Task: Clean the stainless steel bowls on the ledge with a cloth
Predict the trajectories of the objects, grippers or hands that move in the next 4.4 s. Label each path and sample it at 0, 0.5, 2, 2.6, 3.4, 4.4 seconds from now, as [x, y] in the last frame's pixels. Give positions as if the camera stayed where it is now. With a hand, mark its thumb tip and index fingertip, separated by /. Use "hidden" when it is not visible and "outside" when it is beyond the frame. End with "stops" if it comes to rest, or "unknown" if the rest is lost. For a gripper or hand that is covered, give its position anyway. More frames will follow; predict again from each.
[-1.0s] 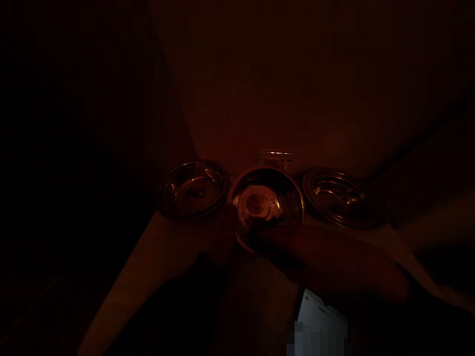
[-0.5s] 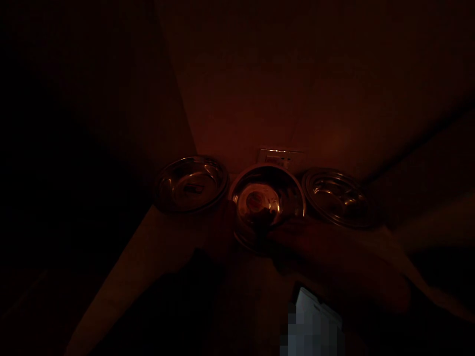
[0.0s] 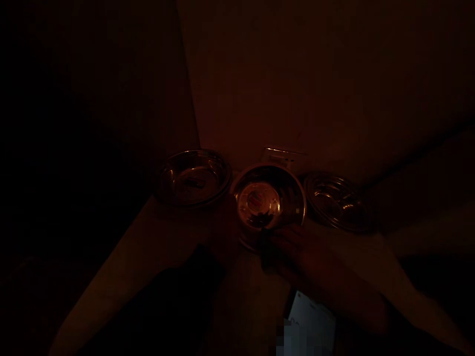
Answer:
dark cleaning cloth: [268, 249] [271, 251] [270, 255] [256, 248] [243, 240] [242, 243]
right hand: [274, 258]/[262, 241] [278, 261]/[264, 248] [274, 264]/[260, 247] [268, 266]/[252, 235] [248, 258]/[234, 221] [245, 257]/[233, 223]

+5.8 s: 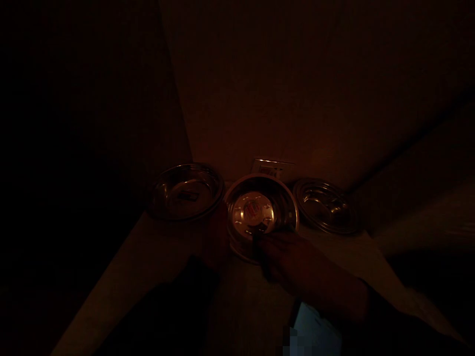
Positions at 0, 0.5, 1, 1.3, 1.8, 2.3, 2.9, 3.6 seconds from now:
dark cleaning cloth: [260, 251] [254, 245] [252, 247] [241, 240] [238, 238] [245, 244] [258, 239] [240, 230]
right hand: [267, 262]/[255, 251] [263, 257]/[252, 246] [260, 257]/[249, 244] [248, 250]/[238, 237] [247, 246]/[236, 230] [258, 253]/[245, 235] [269, 242]/[260, 226] [242, 234]/[232, 215]

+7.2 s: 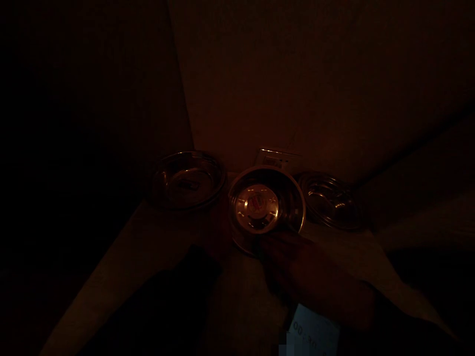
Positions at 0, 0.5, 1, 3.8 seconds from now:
dark cleaning cloth: [266, 263] [262, 263] [246, 257] [254, 258]
right hand: [270, 264]/[255, 249] [263, 263]/[250, 241] [246, 255]/[238, 230] [257, 259]/[243, 233]

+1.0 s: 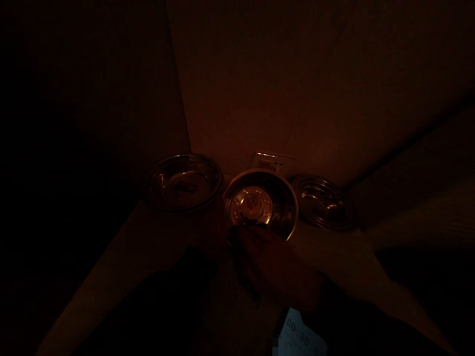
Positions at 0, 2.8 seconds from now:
right hand: [241, 255]/[233, 231] [251, 258]/[238, 233]

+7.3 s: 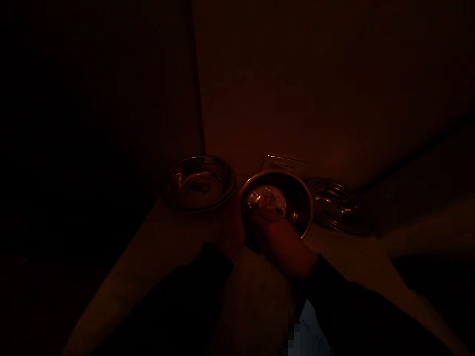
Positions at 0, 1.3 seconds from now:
right hand: [255, 227]/[247, 225] [267, 226]/[257, 224]

